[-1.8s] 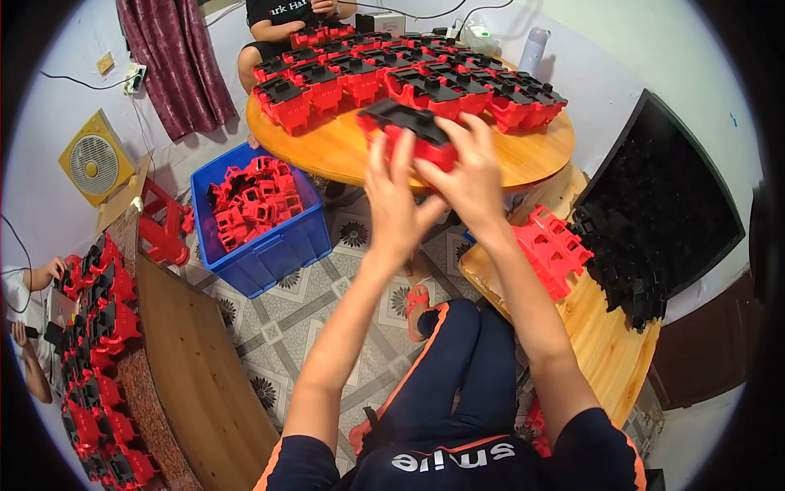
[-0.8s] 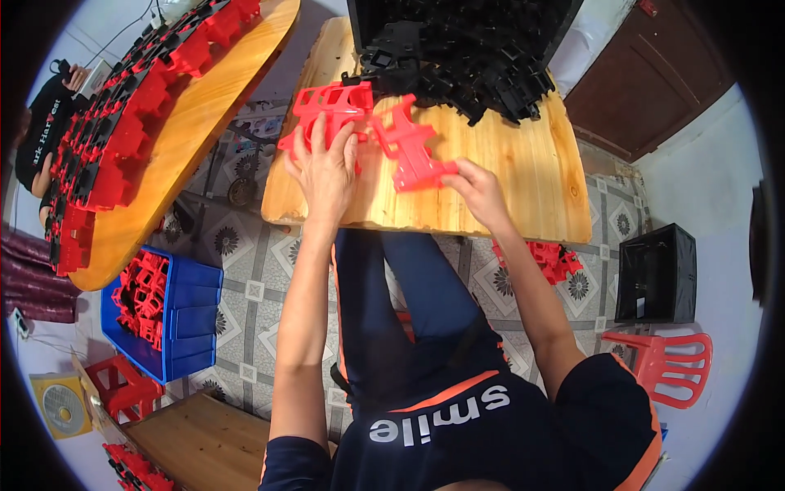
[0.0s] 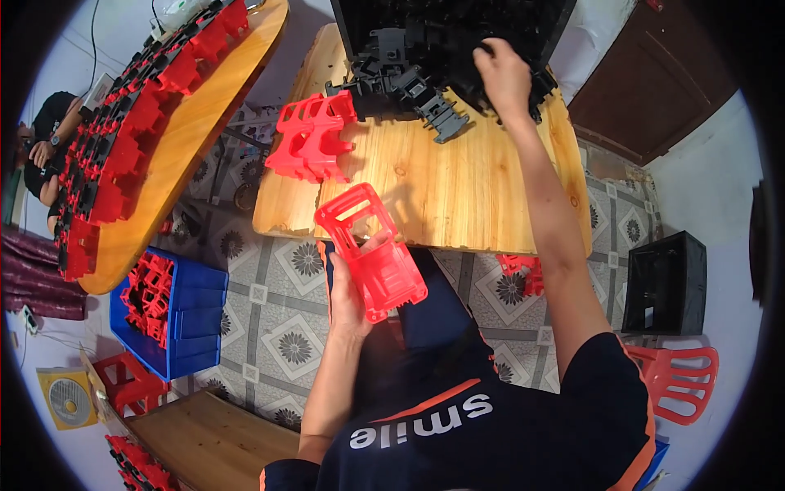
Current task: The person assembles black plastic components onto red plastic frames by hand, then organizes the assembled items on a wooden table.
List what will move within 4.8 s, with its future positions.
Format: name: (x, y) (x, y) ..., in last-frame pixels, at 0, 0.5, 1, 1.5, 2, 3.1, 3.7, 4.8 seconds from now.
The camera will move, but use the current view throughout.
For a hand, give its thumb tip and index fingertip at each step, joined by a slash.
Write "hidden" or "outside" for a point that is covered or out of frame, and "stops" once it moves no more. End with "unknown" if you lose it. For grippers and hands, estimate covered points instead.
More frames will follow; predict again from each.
red plastic frame: (372, 252) (369, 262) (346, 277) (340, 275) (330, 271) (327, 273) (352, 255) (113, 235)
black plastic base plate: hidden (425, 179) (413, 164) (418, 198) (416, 200) (337, 260) (353, 253) (89, 239)
left hand: (328, 252)/(366, 229) (328, 258)/(356, 234) (311, 280)/(325, 252) (304, 278)/(307, 254) (302, 278)/(293, 248) (323, 280)/(284, 238) (351, 252)/(318, 213) (82, 243)/(84, 236)
right hand: (478, 49)/(483, 41) (468, 155)/(478, 140) (410, 185)/(424, 146) (446, 216)/(461, 189) (405, 186)/(388, 185) (362, 279)/(382, 265) (335, 215)/(336, 182) (281, 288)/(270, 263)

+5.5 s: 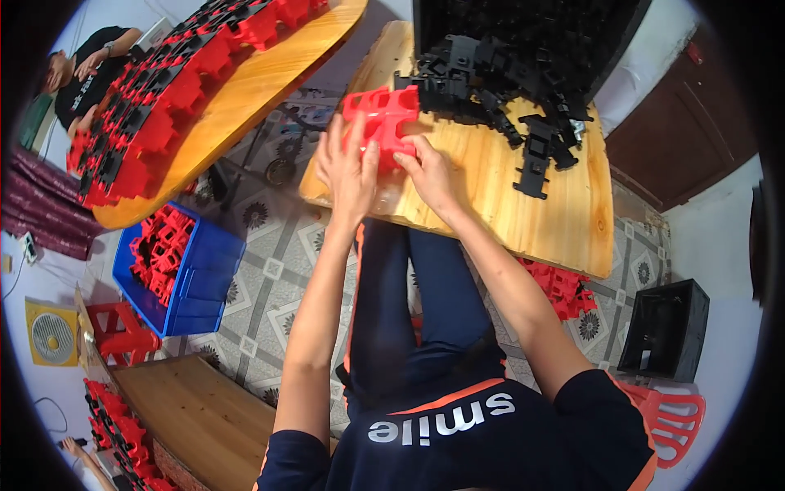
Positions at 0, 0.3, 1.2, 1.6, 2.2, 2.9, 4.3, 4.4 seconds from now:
red plastic frame: (378, 145) (433, 147) (449, 222) (433, 251) (418, 236) (415, 239) (325, 149) (332, 152)
black plastic base plate: hidden hidden hidden (482, 180) (478, 196) (436, 231) (353, 121) (361, 128)
left hand: (373, 146)/(362, 121) (421, 153)/(418, 128) (431, 241)/(436, 209) (387, 242)/(423, 231) (393, 239)/(372, 213) (420, 241)/(381, 203) (101, 138)/(96, 127) (108, 135)/(104, 125)
right hand: (399, 154)/(405, 140) (463, 162)/(461, 150) (522, 109)/(523, 89) (502, 188)/(499, 174) (490, 225)/(488, 203) (445, 266)/(440, 241) (398, 145)/(382, 121) (405, 147)/(390, 124)

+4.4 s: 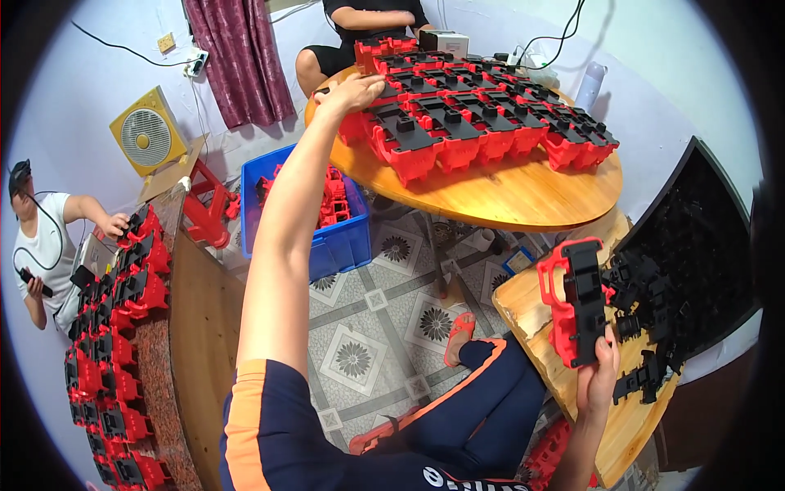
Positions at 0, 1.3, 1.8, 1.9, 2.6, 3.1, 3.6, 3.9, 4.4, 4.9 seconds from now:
red plastic frame: (406, 150) (406, 150) (406, 150) (406, 150) (406, 150) (406, 150) (406, 150) (406, 150) (406, 150) (373, 106)
black plastic base plate: (402, 128) (402, 128) (402, 128) (402, 128) (402, 128) (402, 128) (402, 128) (402, 128) (402, 128) (368, 90)
red plastic frame: (564, 303) (582, 330) (580, 329) (581, 329) (578, 328) (574, 328) (575, 330) (579, 332) (583, 333) (592, 346)
black plastic base plate: (586, 301) (606, 316) (603, 314) (605, 315) (597, 315) (592, 315) (592, 318) (596, 320) (601, 321) (610, 336)
assembled red and black unit: (348, 118) (317, 100) (318, 88) (318, 88) (318, 88) (318, 88) (318, 93) (341, 86) stops
assembled red and black unit: (381, 95) (381, 95) (377, 81) (377, 80) (370, 75) (376, 76) (370, 74) stops
left hand: (382, 86)/(380, 72) (345, 102)/(335, 71) (367, 104)/(363, 76) (361, 108)/(362, 75) (354, 83)/(371, 66) (366, 71)/(385, 55) (342, 76)/(317, 67) (353, 71)/(326, 67) (413, 166)/(388, 117) (383, 114)/(366, 81)
right hand: (605, 337)/(598, 311) (613, 350)/(603, 350) (608, 350)/(602, 346) (608, 354)/(606, 347) (605, 350)/(600, 346) (599, 353)/(596, 347) (599, 354)/(595, 350) (604, 357)/(597, 356) (612, 359)/(609, 343) (616, 373)/(611, 355)

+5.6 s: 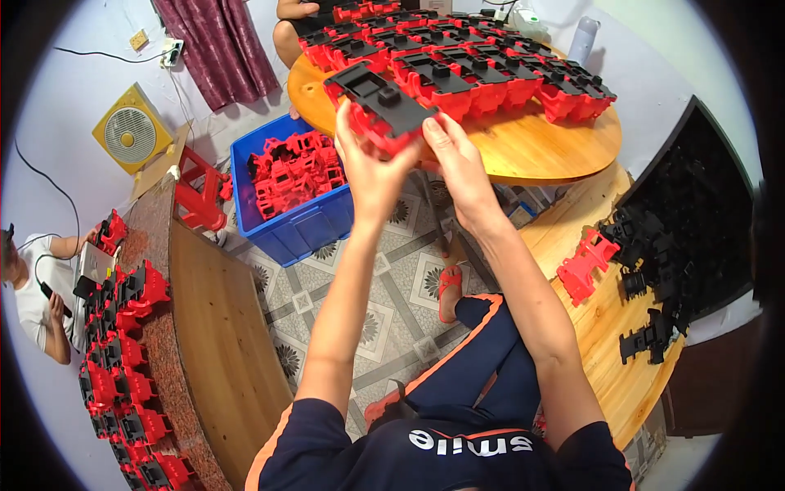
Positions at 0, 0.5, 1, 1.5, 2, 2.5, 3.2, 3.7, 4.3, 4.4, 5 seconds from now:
red plastic frame: (378, 117) (372, 77) (387, 95) stops
black plastic base plate: (383, 98) (370, 62) (381, 73) stops
red plastic frame: (586, 265) (586, 265) (575, 267) (577, 286) (580, 303) (584, 313) (579, 291) (582, 302) (581, 301) (584, 296) (492, 203)
black plastic base plate: hidden (631, 273) (631, 273) (624, 299) (598, 309) (581, 311) (572, 281) (580, 294) (578, 296) (582, 289) (485, 186)
left hand: (426, 145)/(353, 104) (381, 91)/(335, 69) (570, 272)/(550, 225) (556, 264)/(561, 259) (573, 288)/(570, 258) (586, 313)/(572, 259) (577, 261)/(572, 252) (571, 262)/(573, 249) (585, 268)/(571, 231) (586, 272)/(565, 231) (492, 206)/(414, 170)
right hand: (436, 127)/(434, 117) (566, 319)/(570, 309) (586, 296)/(593, 283) (620, 316)/(625, 301) (586, 336)/(600, 318) (602, 319)/(623, 301) (600, 328)/(603, 291) (574, 319)/(587, 303) (566, 329)/(589, 290) (574, 330)/(595, 292) (527, 304)/(581, 214)

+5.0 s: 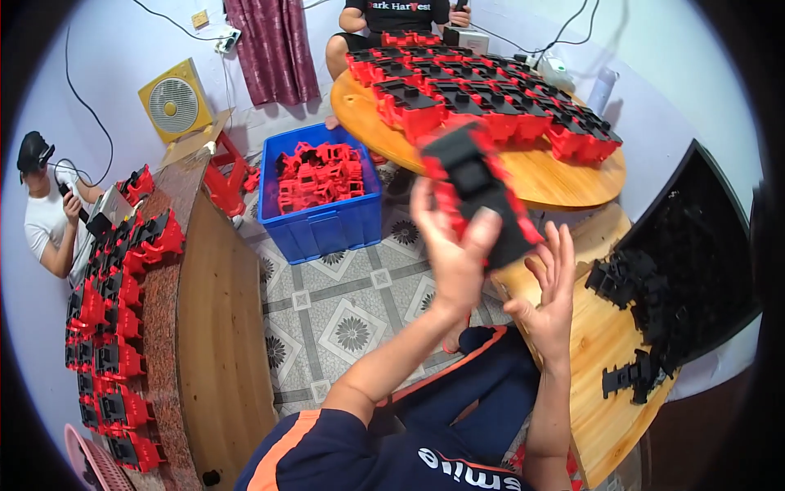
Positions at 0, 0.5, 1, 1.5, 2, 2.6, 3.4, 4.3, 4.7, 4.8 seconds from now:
red plastic frame: (476, 196) (316, 91) hidden hidden hidden hidden hidden hidden hidden hidden
black plastic base plate: (478, 194) (313, 72) hidden hidden hidden hidden hidden hidden hidden hidden
long stack of red plastic frames: hidden hidden hidden hidden outside outside outside (591, 474) stops
left hand: (480, 206)/(421, 175) (330, 68)/(341, 74) (352, 96)/(339, 89) (535, 318)/(542, 301) (542, 308)/(547, 294) (542, 301)/(548, 283) (541, 480)/(547, 463) (584, 434)/(607, 418) (585, 432)/(604, 420) (584, 436)/(603, 424)
right hand: (505, 303)/(564, 231) (559, 377)/(574, 357) (584, 356)/(598, 345) (598, 373)/(608, 370) outside outside outside (531, 474)/(515, 486) (529, 474)/(515, 487) (525, 475)/(510, 488)

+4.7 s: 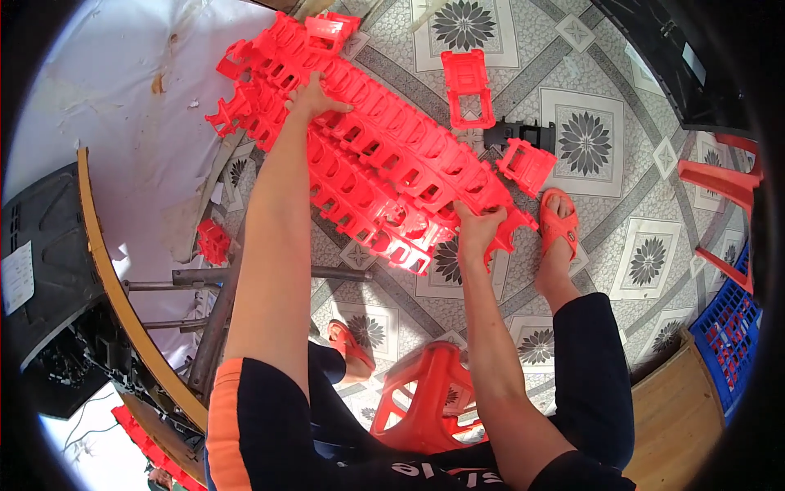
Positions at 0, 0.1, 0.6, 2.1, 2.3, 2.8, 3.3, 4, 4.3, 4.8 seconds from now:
long stack of red plastic frames: (390, 133) (393, 144) (365, 233) outside outside outside outside outside outside outside
red plastic frame: (331, 32) (339, 32) (313, 13) (127, 437) (136, 435) (154, 443) (147, 436) hidden hidden hidden
left hand: (351, 111)/(322, 75) (357, 113)/(326, 75) (340, 123)/(301, 69) (216, 482)/(185, 476) (225, 477)/(194, 473) (230, 471)/(202, 469) (231, 475)/(201, 470) (227, 453)/(203, 450) (236, 450)/(216, 440) outside/(235, 478)
right hand: (458, 201)/(495, 203) (462, 210)/(496, 213) (479, 231)/(509, 233) outside outside outside outside (339, 480)/outside outside outside

